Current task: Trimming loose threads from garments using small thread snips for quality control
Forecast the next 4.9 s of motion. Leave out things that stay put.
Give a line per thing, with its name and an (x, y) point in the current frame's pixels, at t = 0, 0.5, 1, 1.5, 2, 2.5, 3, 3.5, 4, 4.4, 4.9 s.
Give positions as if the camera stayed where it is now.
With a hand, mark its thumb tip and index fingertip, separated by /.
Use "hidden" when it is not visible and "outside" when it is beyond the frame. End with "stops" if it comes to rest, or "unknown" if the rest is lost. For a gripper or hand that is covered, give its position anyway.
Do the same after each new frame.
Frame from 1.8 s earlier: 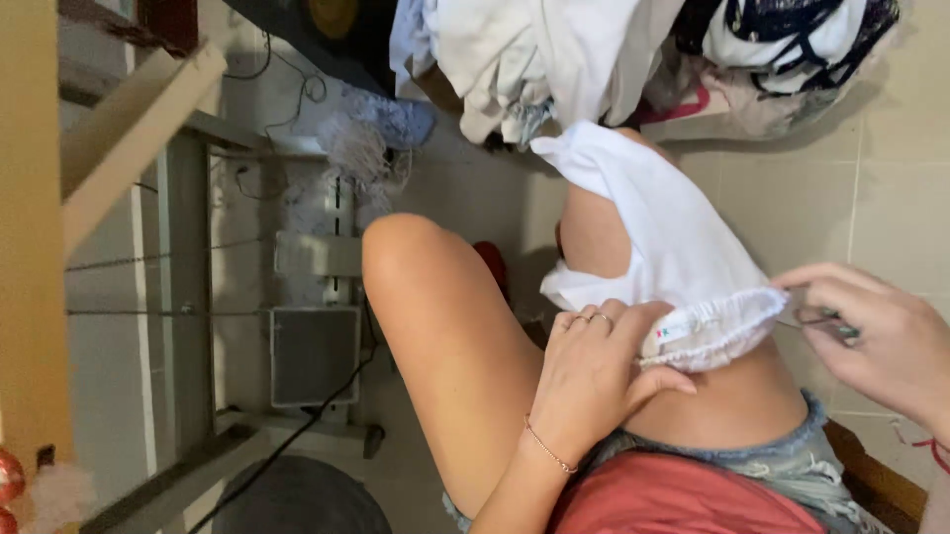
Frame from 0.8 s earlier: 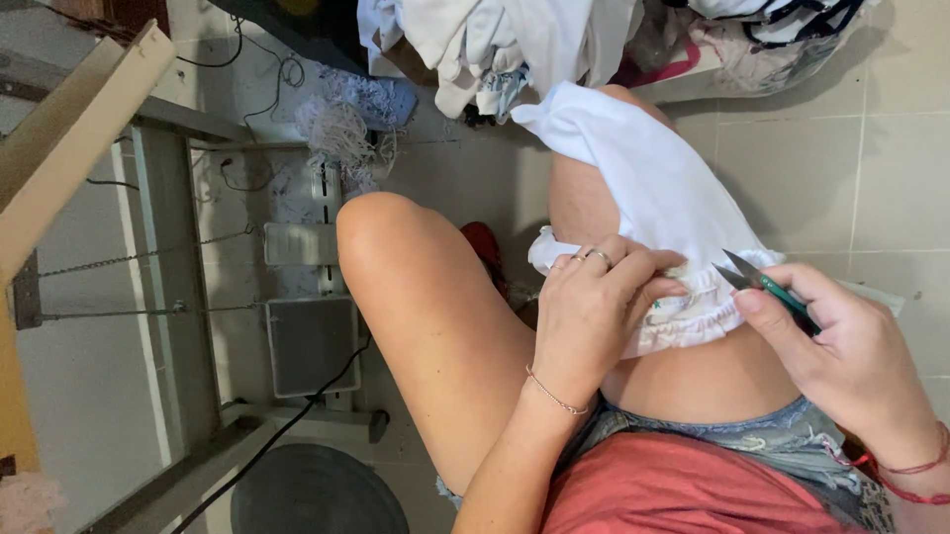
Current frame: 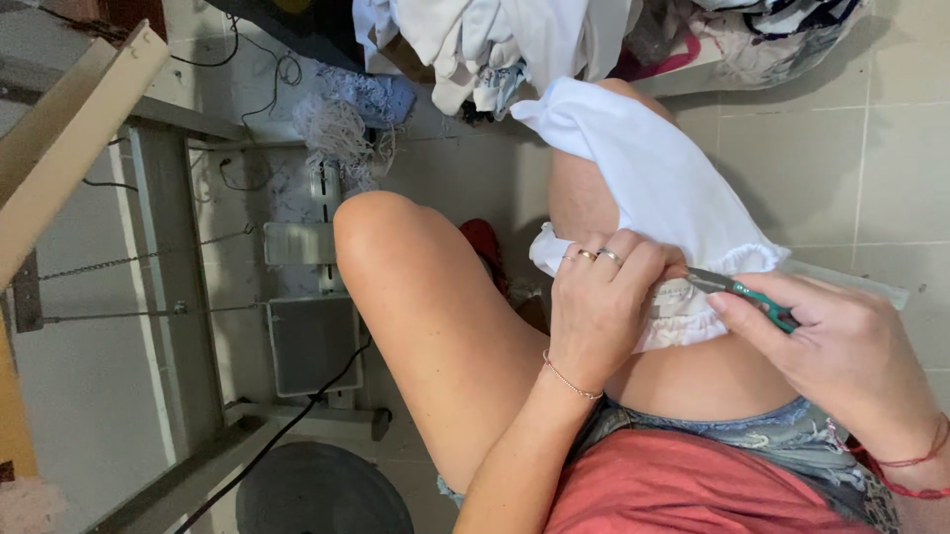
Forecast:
green thread snips: (745, 295) (748, 297) (710, 302) (693, 302) (790, 243) (746, 240) (765, 232) (731, 258) (695, 273) (697, 265) (759, 214)
white shorts with elastic waistband: (661, 205) (655, 205) (650, 207) (641, 206) (647, 206) (649, 210) (661, 201) (670, 196) (661, 198) stops
left hand: (665, 254)/(665, 269) (663, 251)/(659, 262) (635, 246)/(646, 253) (645, 254)/(652, 260) (634, 249)/(645, 256) (565, 225)/(577, 233) (638, 277)/(630, 271) (624, 260)/(624, 268) (629, 263)/(630, 267) stops
right hand: (725, 304)/(737, 293) (730, 305)/(741, 302) (691, 315)/(715, 315) (678, 315)/(700, 316) (744, 256)/(773, 281) (725, 256)/(764, 272) (738, 246)/(773, 266) (711, 279)/(727, 272) (676, 288)/(733, 292) (675, 282)/(737, 286) (723, 278)/(740, 235)

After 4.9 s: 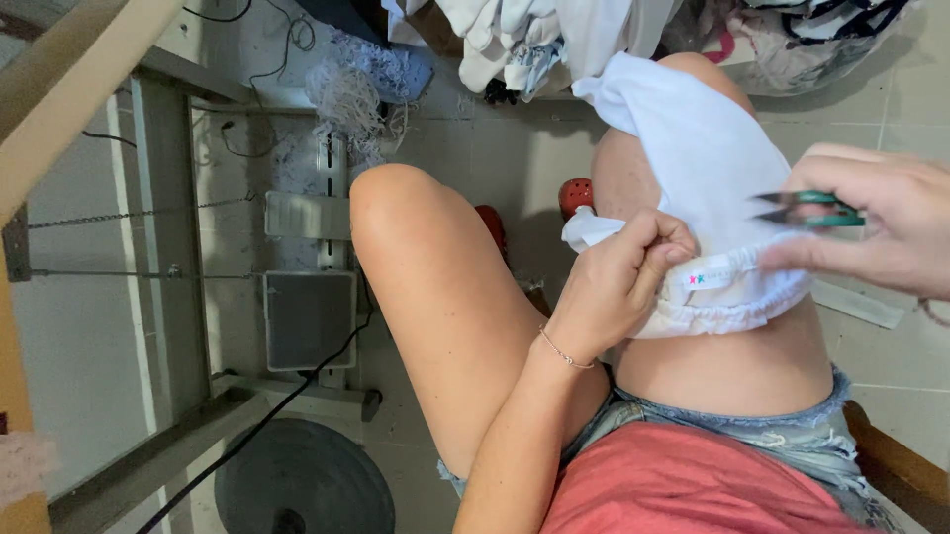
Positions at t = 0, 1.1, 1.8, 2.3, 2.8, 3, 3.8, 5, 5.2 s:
green thread snips: (809, 209) (930, 371) (797, 345) (788, 337) (802, 318) (790, 309) (746, 330) (747, 339) (807, 314)
white shorts with elastic waistband: (712, 185) (725, 213) (733, 205) (728, 201) (723, 199) (723, 196) (724, 199) (725, 202) (725, 207)
left hand: (676, 253)/(685, 252) (768, 354)/(758, 317) (730, 298)/(738, 316) (718, 303)/(734, 314) (688, 306)/(702, 293) (687, 296)/(679, 314) (631, 296)/(673, 301) (637, 303)/(661, 312) (545, 254)/(571, 253)
right hand: (764, 272)/(786, 230) (830, 360)/(906, 382) (774, 361)/(815, 356) (776, 351)/(824, 364) (773, 331)/(803, 342) (760, 318)/(783, 338) (731, 345)/(771, 344) (730, 347)/(793, 362) (770, 332)/(831, 339)

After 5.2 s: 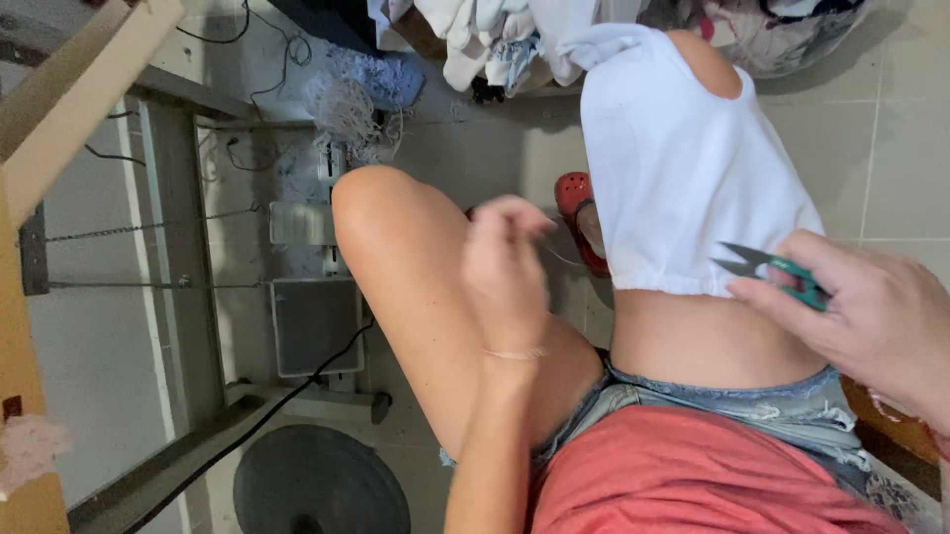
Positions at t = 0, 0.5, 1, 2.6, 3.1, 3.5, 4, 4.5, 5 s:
green thread snips: (776, 273) (888, 165) hidden (909, 309) (800, 308) (778, 288) stops
white shorts with elastic waistband: (692, 175) (707, 129) outside outside hidden hidden hidden hidden hidden
white shorts with elastic waistband: hidden outside outside (677, 196) (654, 209) (658, 211) (663, 210) stops
left hand: (515, 228)/(537, 224) (438, 108)/(373, 49) (413, 58)/(410, 38) (575, 197)/(588, 213) (699, 319)/(709, 309) (691, 319)/(693, 331) (677, 319)/(686, 321) (730, 298)/(698, 300) (714, 342)/(694, 300)
right hand: (742, 293)/(802, 296) (861, 138)/(845, 159) outside (870, 361)/(753, 291) (771, 327)/(791, 296) (773, 302)/(754, 300) (772, 307)/(755, 305) stops

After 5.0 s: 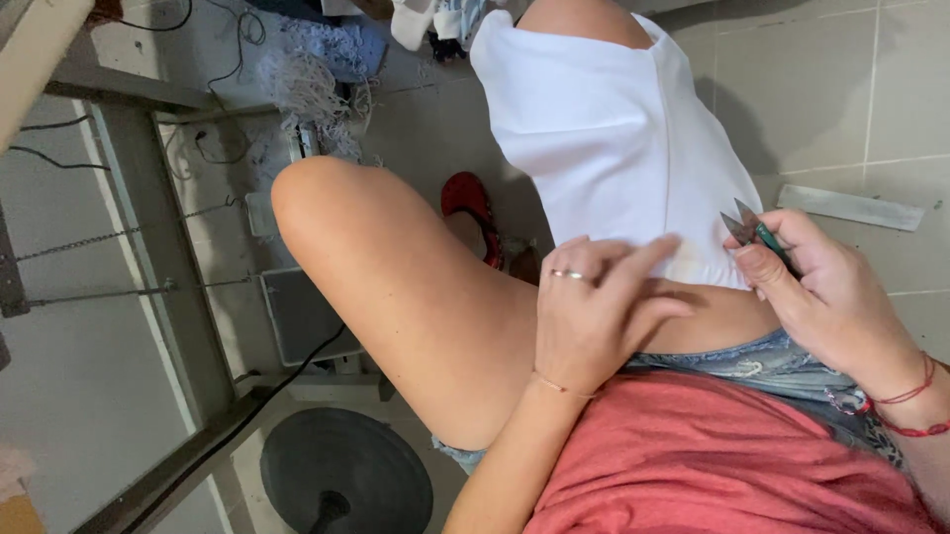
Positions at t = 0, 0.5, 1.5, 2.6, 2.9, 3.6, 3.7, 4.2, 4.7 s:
green thread snips: (758, 234) (756, 272) (729, 290) (698, 267) (673, 275) (753, 302) (804, 299) (821, 201) (783, 239)
left hand: (678, 295)/(655, 252) (647, 259)/(655, 263) (655, 276)/(656, 279) (589, 261)/(597, 271) (585, 262)/(592, 269) (602, 262)/(611, 242) (602, 253)/(613, 243) (660, 219)/(647, 197) (650, 188)/(641, 211)
right hand: (744, 251)/(733, 245) (735, 288)/(754, 263) (722, 304)/(747, 301) (680, 288)/(710, 274) (656, 291)/(706, 292) (708, 289)/(753, 286) (729, 275)/(790, 296) (730, 203)/(819, 226) (746, 265)/(756, 218)

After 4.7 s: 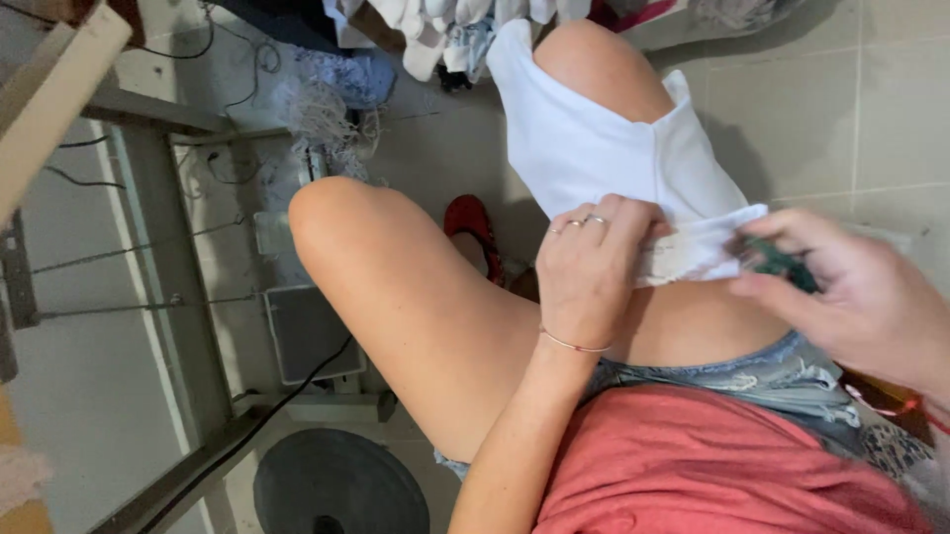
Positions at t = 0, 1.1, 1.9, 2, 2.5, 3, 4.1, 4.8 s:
green thread snips: (778, 260) (764, 236) (703, 248) (694, 250) (741, 209) (754, 216) (653, 260) (798, 210)
left hand: (653, 209)/(644, 230) (578, 228)/(588, 232) (582, 230)/(601, 233) (593, 227)/(604, 230) (481, 197)/(492, 197) (624, 263)/(617, 250) (577, 245)/(589, 250) (617, 208)/(599, 211)
right hand: (743, 283)/(752, 239) (732, 248)/(749, 230) (683, 271)/(702, 244) (678, 270)/(698, 248) (703, 222)/(717, 224) (722, 227)/(738, 232) (639, 276)/(680, 269) (733, 225)/(801, 237)

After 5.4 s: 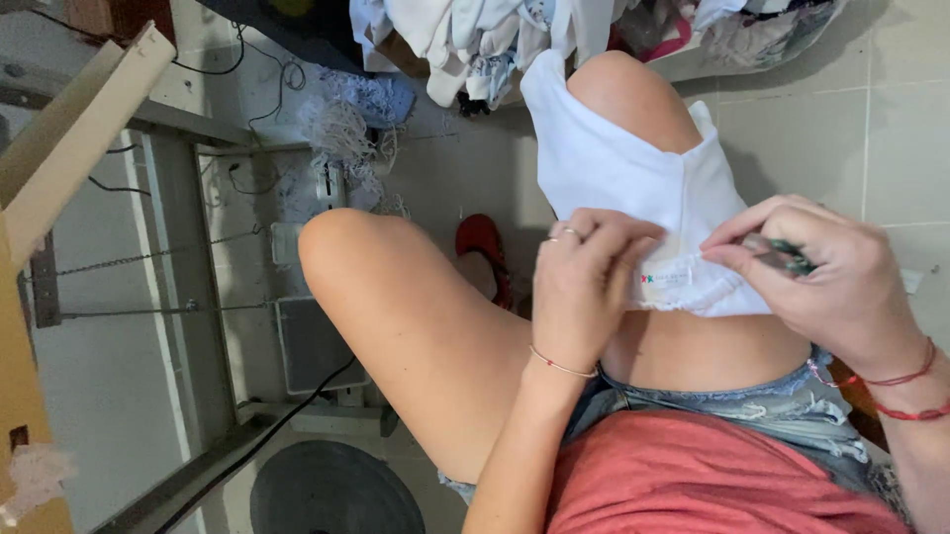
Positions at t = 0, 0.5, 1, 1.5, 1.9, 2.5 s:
green thread snips: (782, 255) (783, 257) (720, 269) (793, 255) (731, 270) hidden
white shorts with elastic waistband: (641, 193) (643, 189) (638, 190) (642, 199) (639, 189) outside
left hand: (641, 240)/(654, 231) (663, 247)/(676, 247) (657, 248)/(664, 256) (569, 220)/(580, 214) (601, 278)/(601, 244) (391, 89)/(333, 41)
right hand: (712, 250)/(735, 268) (771, 283)/(796, 269) (712, 290)/(748, 284) (763, 270)/(787, 275) (703, 261)/(720, 260) outside

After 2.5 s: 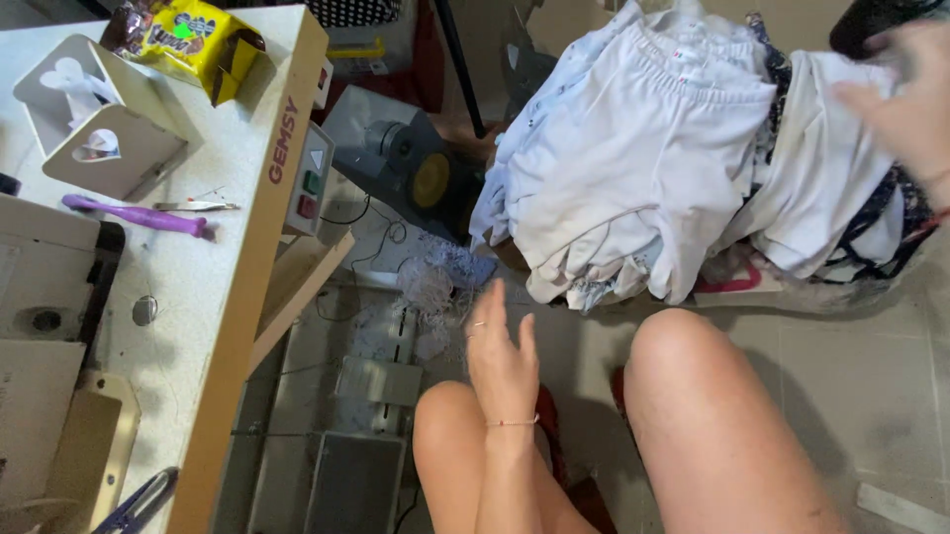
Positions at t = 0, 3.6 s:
white shorts with elastic waistband: (653, 148) (751, 423)
left hand: (528, 317)/(494, 280) outside
right hand: (803, 100)/(848, 66) outside

